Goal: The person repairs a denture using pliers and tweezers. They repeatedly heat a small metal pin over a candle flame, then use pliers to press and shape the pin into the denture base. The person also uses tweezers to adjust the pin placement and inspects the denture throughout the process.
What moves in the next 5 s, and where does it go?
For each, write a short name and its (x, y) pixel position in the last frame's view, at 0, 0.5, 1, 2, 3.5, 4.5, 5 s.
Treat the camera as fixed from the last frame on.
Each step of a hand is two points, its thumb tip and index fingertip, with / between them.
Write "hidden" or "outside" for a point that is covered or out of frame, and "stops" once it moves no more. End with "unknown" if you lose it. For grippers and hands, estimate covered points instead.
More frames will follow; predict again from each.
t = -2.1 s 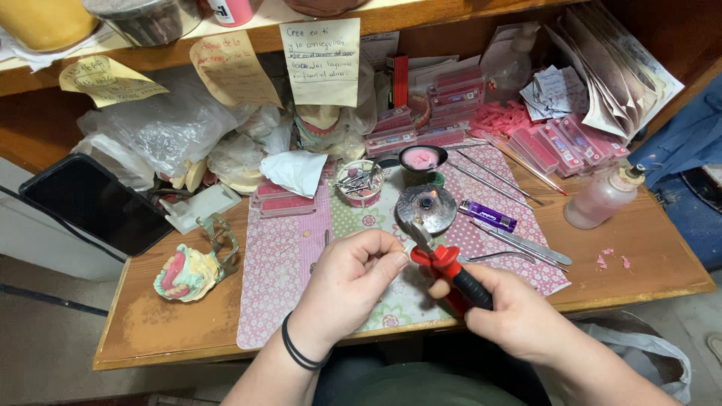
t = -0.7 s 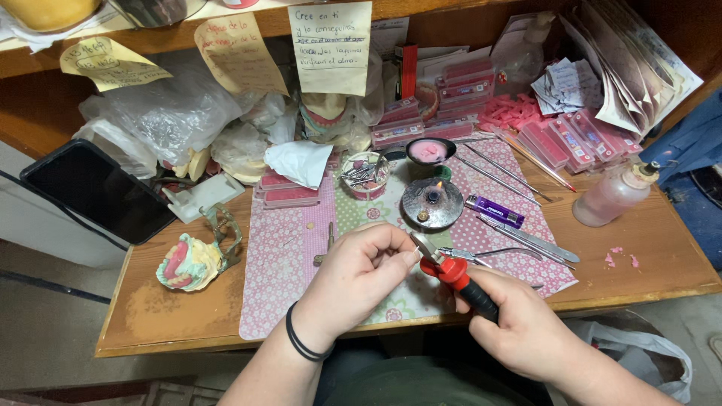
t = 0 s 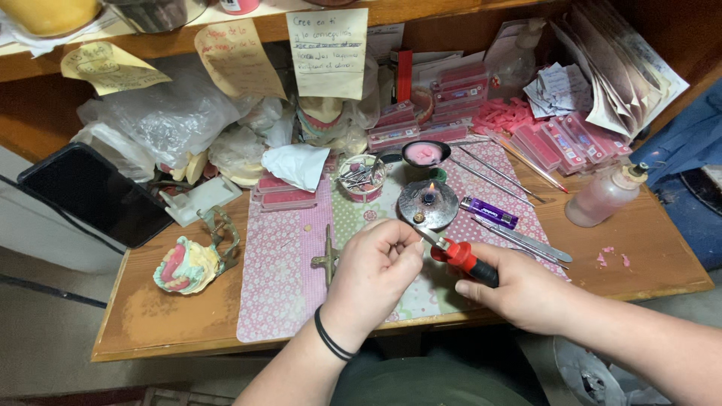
red and black cutting pliers: (460, 256) (517, 163) (505, 160) stops
small silver nippers: (482, 252) (482, 252) (477, 248) (422, 277) (420, 286) (427, 277) (428, 275)
tiny denture tooth with metal pin: (421, 239) hidden hidden (394, 281) (405, 281) (407, 264) (404, 255)
left hand: (419, 248)/(418, 256) (405, 261)/(400, 273) (378, 261)/(378, 272) (389, 274)/(387, 286) (400, 277)/(398, 292) (400, 269)/(404, 266) (400, 256)/(403, 259)
right hand: (458, 287)/(444, 261) (526, 200)/(534, 150) (476, 269)/(501, 259) (434, 296)/(409, 298) (423, 298)/(403, 305) (438, 280)/(420, 286) (440, 288)/(418, 293)

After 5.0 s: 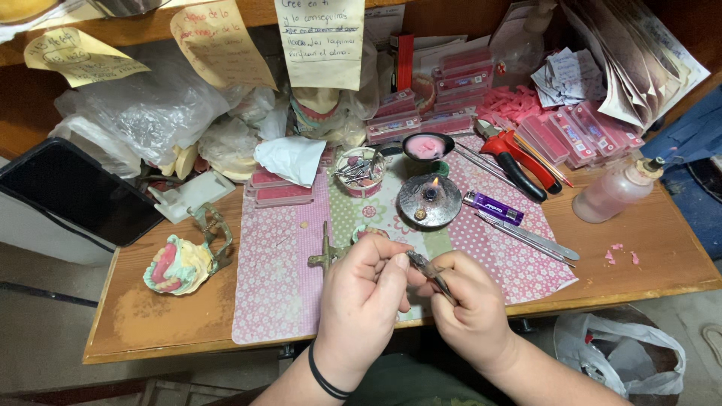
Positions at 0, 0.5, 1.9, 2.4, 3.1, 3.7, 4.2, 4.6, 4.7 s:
small silver nippers: (433, 277) (444, 273) (493, 247) (487, 227) stops
thin metal wax spatula: (523, 239) (523, 239) (523, 239) (523, 239) (513, 201) (529, 202) (496, 245) (473, 184) (476, 186)
tiny denture tooth with metal pin: (407, 256) (408, 254) (368, 219) (368, 222) (369, 224) hidden hidden hidden hidden
left hand: (403, 258)/(407, 260) (404, 257)/(407, 263) (361, 225)/(364, 217) (359, 229)/(362, 222) (362, 234)/(365, 227) (361, 236)/(364, 230) (359, 235)/(363, 232) (359, 244)/(363, 239) (358, 246)/(365, 241)
right hand: (444, 288)/(422, 293) (455, 298)/(440, 310) (494, 263)/(501, 257) (522, 228)/(525, 227) (537, 229)/(533, 222) (547, 219)/(519, 209) (491, 247)/(496, 240) (483, 202)/(477, 194) (478, 204)/(474, 196)

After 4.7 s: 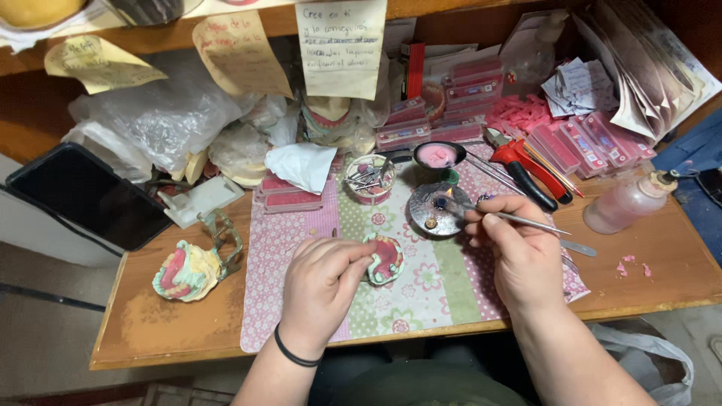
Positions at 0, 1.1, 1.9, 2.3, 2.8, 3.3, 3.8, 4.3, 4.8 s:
thin metal wax spatula: (508, 217) (502, 166) (498, 159) (500, 160) (517, 160) (508, 189) (500, 206) (467, 262) (467, 266)
left hand: (367, 258)/(373, 252) (370, 262)/(375, 257) (377, 240)/(378, 237) (379, 216)/(378, 215) (377, 216)/(378, 215) (378, 220)/(380, 218) (370, 293)/(378, 286) (381, 300)/(388, 293) (377, 288)/(389, 278)
right hand: (487, 216)/(483, 207) (509, 158)/(493, 159) (511, 153)/(493, 153) (511, 153)/(490, 151) (530, 155)/(509, 151) (525, 180)/(506, 182) (517, 196)/(502, 200) (486, 251)/(467, 255) (482, 264)/(460, 259)

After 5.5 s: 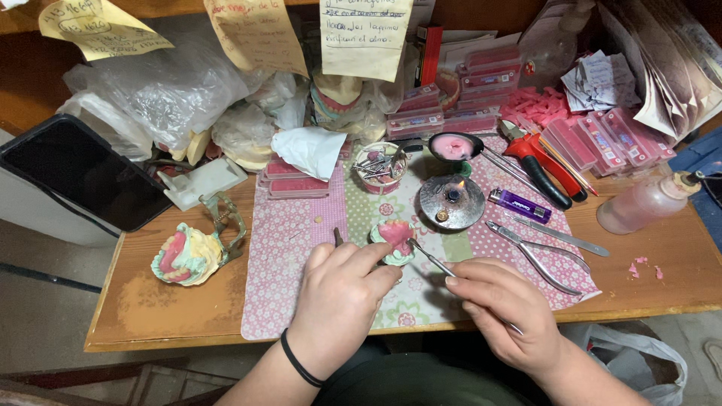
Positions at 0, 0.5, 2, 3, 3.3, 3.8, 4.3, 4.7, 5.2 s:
thin metal wax spatula: (463, 284) (456, 290) (510, 233) (525, 243) stops
green dental cast with pink denture on brass hinge: (394, 241) (394, 243) (398, 249) (397, 263) stops
tiny denture tooth with metal pin: hidden hidden hidden (408, 247) (407, 241) (415, 225) (415, 235) (413, 243) (406, 268)
left hand: (391, 280)/(397, 276) (390, 278)/(396, 277) (381, 286)/(388, 287) (405, 252)/(408, 253) (407, 249)/(413, 254) (410, 238)/(411, 227) (412, 235)/(411, 231) (413, 246)/(410, 241) (385, 267)/(382, 255)
right hand: (471, 305)/(450, 285) (460, 314)/(442, 291) (526, 249)/(517, 237) (413, 255)/(408, 247) (411, 246)/(405, 243) (425, 234)/(437, 204) (421, 242)/(430, 235) (423, 242)/(409, 246) (412, 272)/(420, 279)

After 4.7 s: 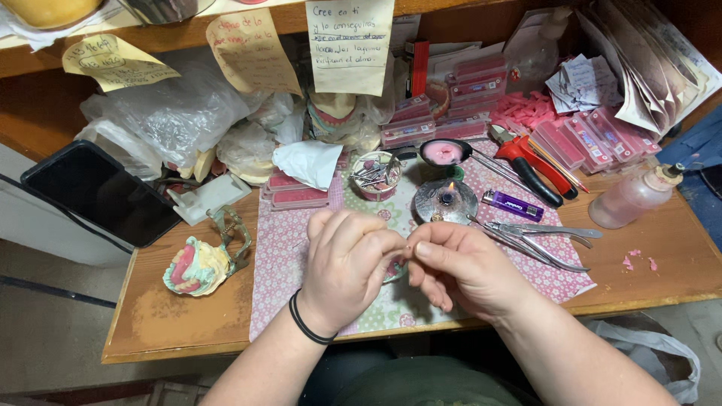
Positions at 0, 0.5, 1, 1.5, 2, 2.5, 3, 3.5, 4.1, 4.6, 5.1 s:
green dental cast with pink denture on brass hinge: (391, 265) (391, 265) (382, 254) stops
tiny denture tooth with metal pin: (407, 247) (404, 272) (399, 267) stops
left hand: (405, 249)/(403, 245) (382, 271)/(379, 260) (388, 281)/(386, 267) (388, 279)/(390, 267) (390, 280)/(390, 267) (391, 280)/(391, 265) (391, 279)/(391, 266) (390, 277)/(392, 266) (389, 279)/(387, 263) (389, 279)/(390, 263) (389, 280)/(387, 257)
right hand: (417, 245)/(404, 250) (409, 276)/(417, 282) (404, 280)/(417, 285) (404, 275)/(420, 283) (407, 276)/(396, 249) (404, 272)/(397, 252) (406, 274)/(399, 257) (406, 274)/(399, 257) (403, 276)/(397, 255) stops

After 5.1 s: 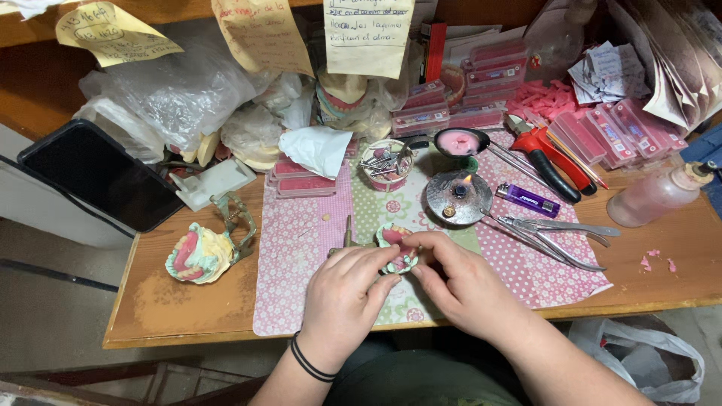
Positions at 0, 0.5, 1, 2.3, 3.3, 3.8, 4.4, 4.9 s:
left hand: (399, 274)/(396, 251) (340, 246)/(323, 277) (283, 232)/(283, 217) (315, 265)/(320, 251) (385, 286)/(390, 293) (440, 244)/(443, 218) (445, 252)/(446, 239) (432, 278)/(424, 280)
right hand: (415, 269)/(405, 244) (444, 262)/(438, 237) (444, 258)/(440, 242) (444, 260)/(439, 244) (447, 258)/(440, 246) (448, 253)/(438, 239) (475, 247)/(469, 242) (466, 269)/(461, 262)

